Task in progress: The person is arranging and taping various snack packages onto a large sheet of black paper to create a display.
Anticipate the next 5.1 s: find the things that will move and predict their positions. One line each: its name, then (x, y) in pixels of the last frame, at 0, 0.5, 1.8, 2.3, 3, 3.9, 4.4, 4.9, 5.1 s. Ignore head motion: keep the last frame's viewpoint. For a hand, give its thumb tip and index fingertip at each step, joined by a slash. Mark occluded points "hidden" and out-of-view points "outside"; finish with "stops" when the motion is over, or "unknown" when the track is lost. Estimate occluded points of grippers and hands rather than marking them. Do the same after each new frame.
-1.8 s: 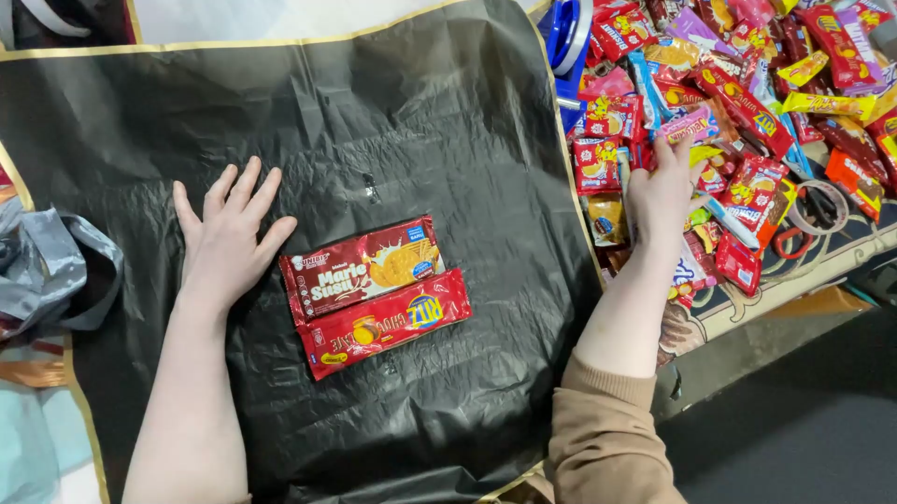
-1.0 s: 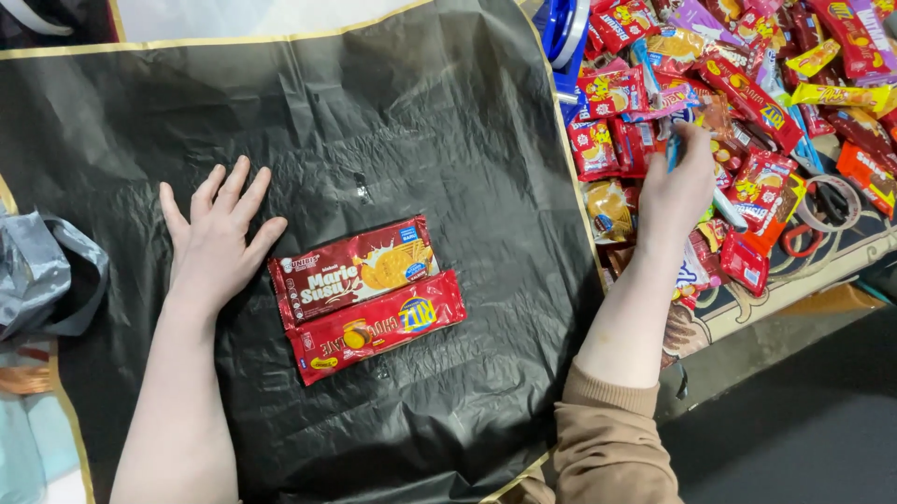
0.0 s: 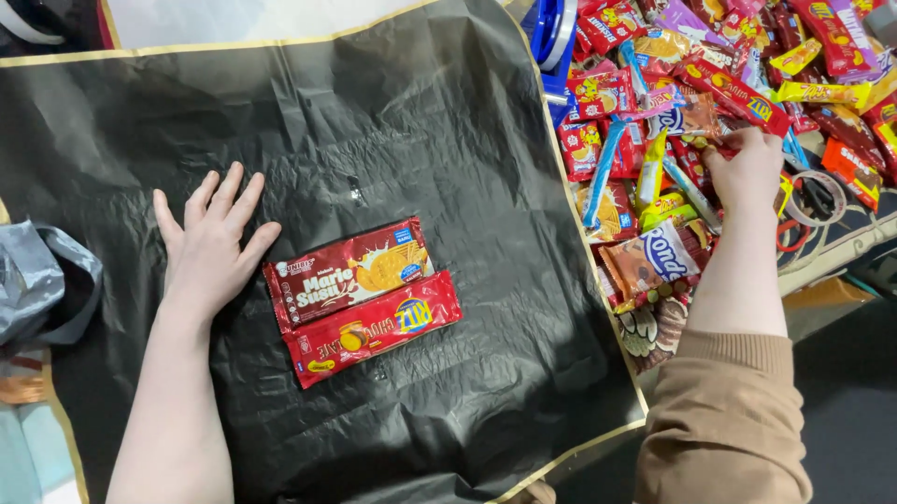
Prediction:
dark red Marie Susu biscuit pack: hidden (708, 116) (654, 125) (598, 87) (359, 266) stops
left hand: (275, 227)/(260, 177) (275, 227)/(260, 177) (275, 225)/(259, 174) (272, 224)/(255, 176) (294, 277)/(297, 244) (308, 276)/(303, 251) (302, 280)/(299, 254) (269, 287)/(294, 260) (270, 287)/(294, 260)
right hand: (709, 149)/(727, 141) (761, 121)/(741, 141) (647, 162)/(654, 161) (621, 135)/(657, 119) (405, 237)/(394, 213) (409, 251)/(401, 217) stops

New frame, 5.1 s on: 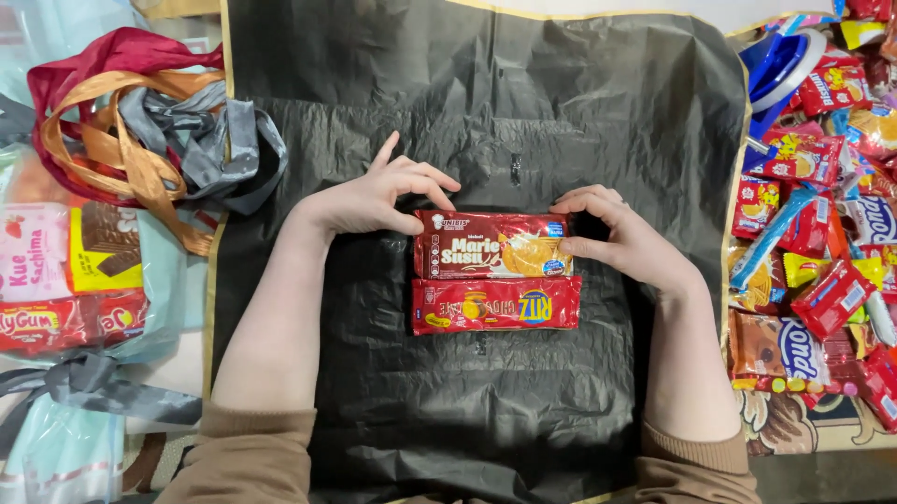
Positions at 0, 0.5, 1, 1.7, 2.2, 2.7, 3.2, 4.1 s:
left hand: (423, 234)/(451, 217) (422, 229)/(448, 220) (426, 227)/(451, 218) (422, 227)/(447, 220) (435, 154)/(455, 156) (440, 205)/(440, 194) (404, 201)/(406, 201) (406, 239)/(398, 227)
right hand: (558, 248)/(554, 215) (777, 131)/(772, 119) (785, 131)/(789, 157) (747, 168)/(747, 184) (640, 170)/(645, 169) (463, 220)/(448, 216) (449, 225)/(452, 195) (425, 243)/(423, 219)

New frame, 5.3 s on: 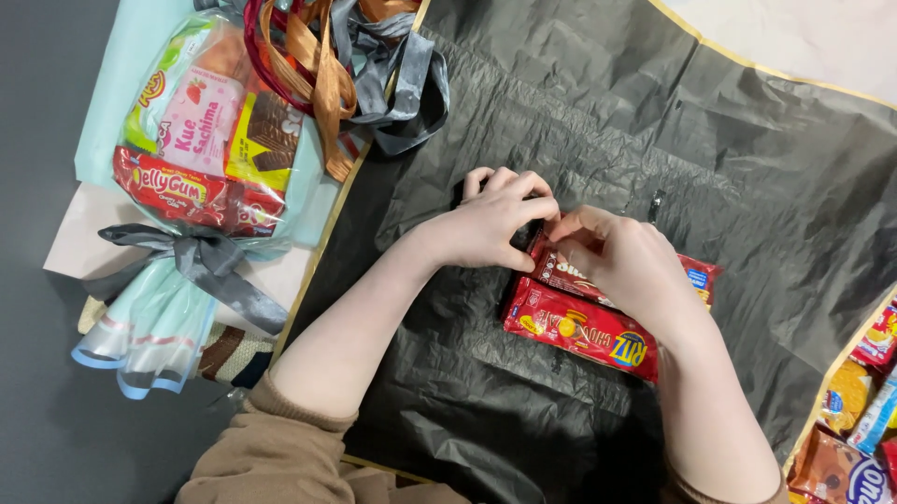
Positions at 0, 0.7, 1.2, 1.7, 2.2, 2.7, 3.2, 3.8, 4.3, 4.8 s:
dark red Marie Susu biscuit pack: (619, 273) (618, 268) (613, 272) (595, 268) stops
left hand: (532, 267)/(542, 230) (526, 267)/(540, 232) (542, 247)/(543, 238) (637, 323)/(675, 292) (646, 338)/(683, 309) (655, 337)/(688, 313) (649, 337)/(685, 313) (640, 340)/(684, 312) (636, 338)/(673, 315) (652, 337)/(672, 317)
right hand: (569, 253)/(556, 239) (568, 272)/(552, 257) (708, 268)/(705, 247) (675, 296)/(689, 258) (666, 308)/(687, 293) outside outside (881, 291)/(874, 299) (879, 288)/(868, 293) (778, 305)/(773, 303)

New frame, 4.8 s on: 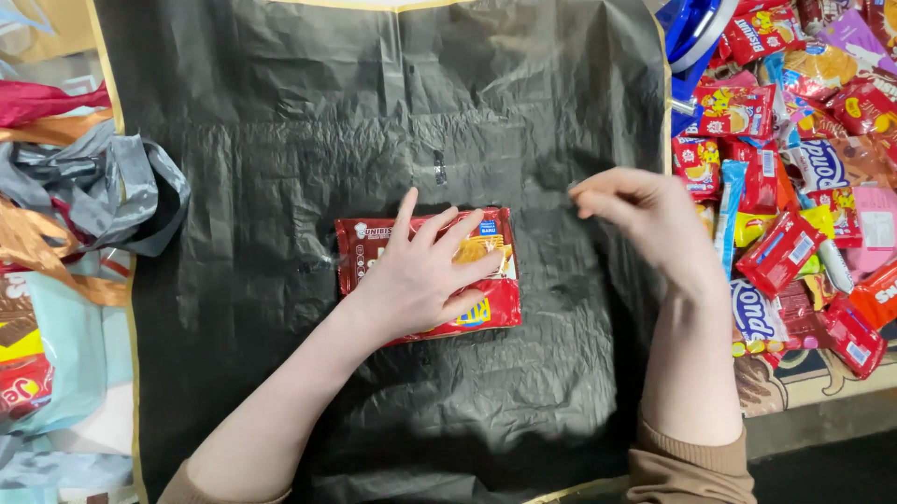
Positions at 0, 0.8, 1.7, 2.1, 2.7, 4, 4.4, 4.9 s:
dark red Marie Susu biscuit pack: (426, 249) (427, 250) (426, 249) (422, 253) (397, 278) (421, 254) stops
left hand: (487, 287)/(493, 260) (487, 290)/(501, 262) (487, 289)/(499, 263) (486, 291)/(500, 263) (386, 209)/(391, 211) (381, 219)/(382, 227) stops
right hand: (576, 200)/(575, 200) (512, 248)/(519, 252) (518, 247)/(516, 248) (526, 253)/(506, 255) (511, 264)/(511, 263) (595, 175)/(611, 186) (626, 173)/(625, 194) (688, 243)/(695, 215)

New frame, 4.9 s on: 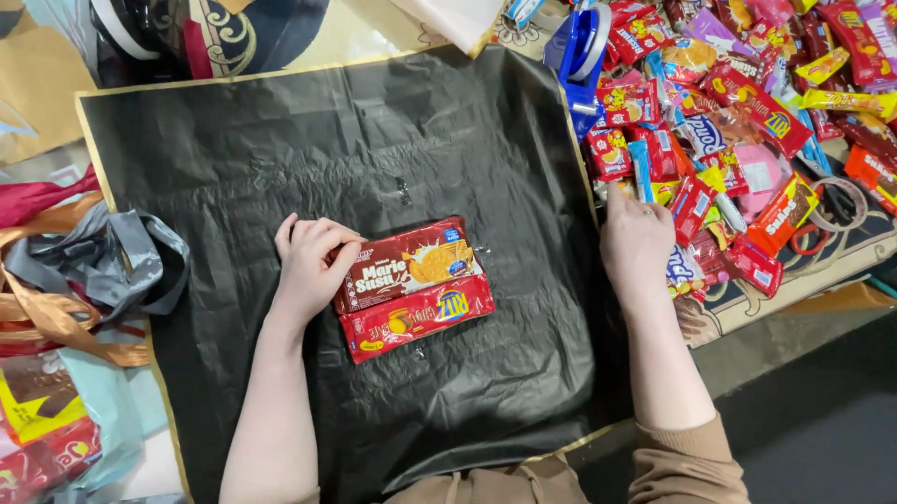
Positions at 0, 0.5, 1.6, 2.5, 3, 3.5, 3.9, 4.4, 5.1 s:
dark red Marie Susu biscuit pack: hidden (627, 173) (651, 157) (460, 302) (440, 260) (391, 259) (367, 254) (359, 288) (382, 297)
left hand: (358, 245)/(361, 249) (357, 247)/(364, 247) (349, 242)/(358, 249) (388, 270)/(399, 237) (417, 263)/(418, 257) (399, 236)/(399, 231) (371, 230)/(372, 228) (355, 268)/(328, 275) (360, 286)/(320, 235)
right hand: (614, 215)/(614, 191) (630, 208)/(634, 190) (624, 195)/(672, 186) (476, 292)/(460, 262) (516, 195)/(483, 214) (441, 275)/(440, 277) (660, 176)/(679, 163) (684, 181)/(691, 186) (500, 241)/(498, 223)

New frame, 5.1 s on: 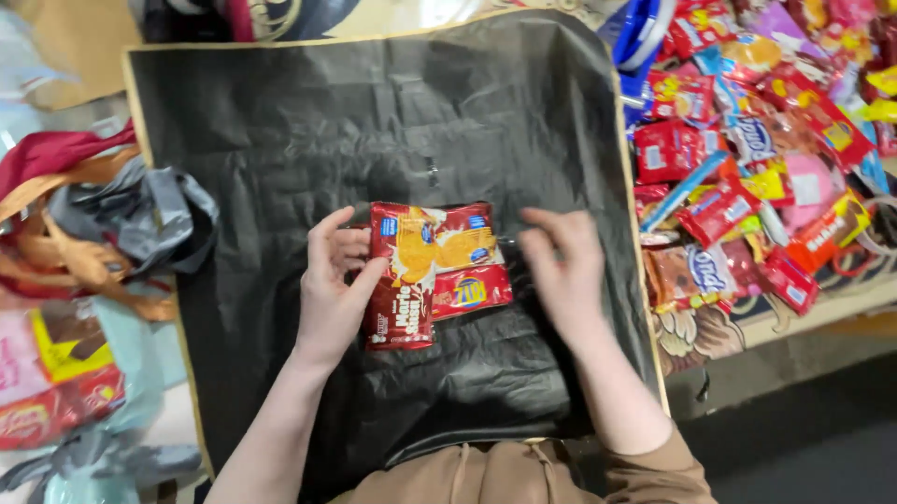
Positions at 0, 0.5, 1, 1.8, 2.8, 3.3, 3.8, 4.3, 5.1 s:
dark red Marie Susu biscuit pack: (402, 276) (742, 151) (703, 150) stops
brown and white Ronde snack packet: (690, 273) (690, 273) (712, 273) (499, 233) (360, 275) (356, 264) (372, 260) (391, 260) (398, 259)
left hand: (382, 263)/(347, 209) (351, 228)/(360, 220) (341, 225)/(351, 218) (347, 227)/(355, 222) (378, 266)/(366, 217) (378, 277)/(357, 232) (389, 286)/(377, 223) (386, 287)/(383, 234) (397, 285)/(388, 228)
right hand: (527, 231)/(526, 213) (771, 166)/(770, 169) (710, 259)/(739, 267) (524, 230)/(538, 211) (421, 287)/(425, 240) (412, 283)/(404, 249) (500, 262)/(494, 244) (666, 265)/(680, 239) (666, 213)/(694, 205)

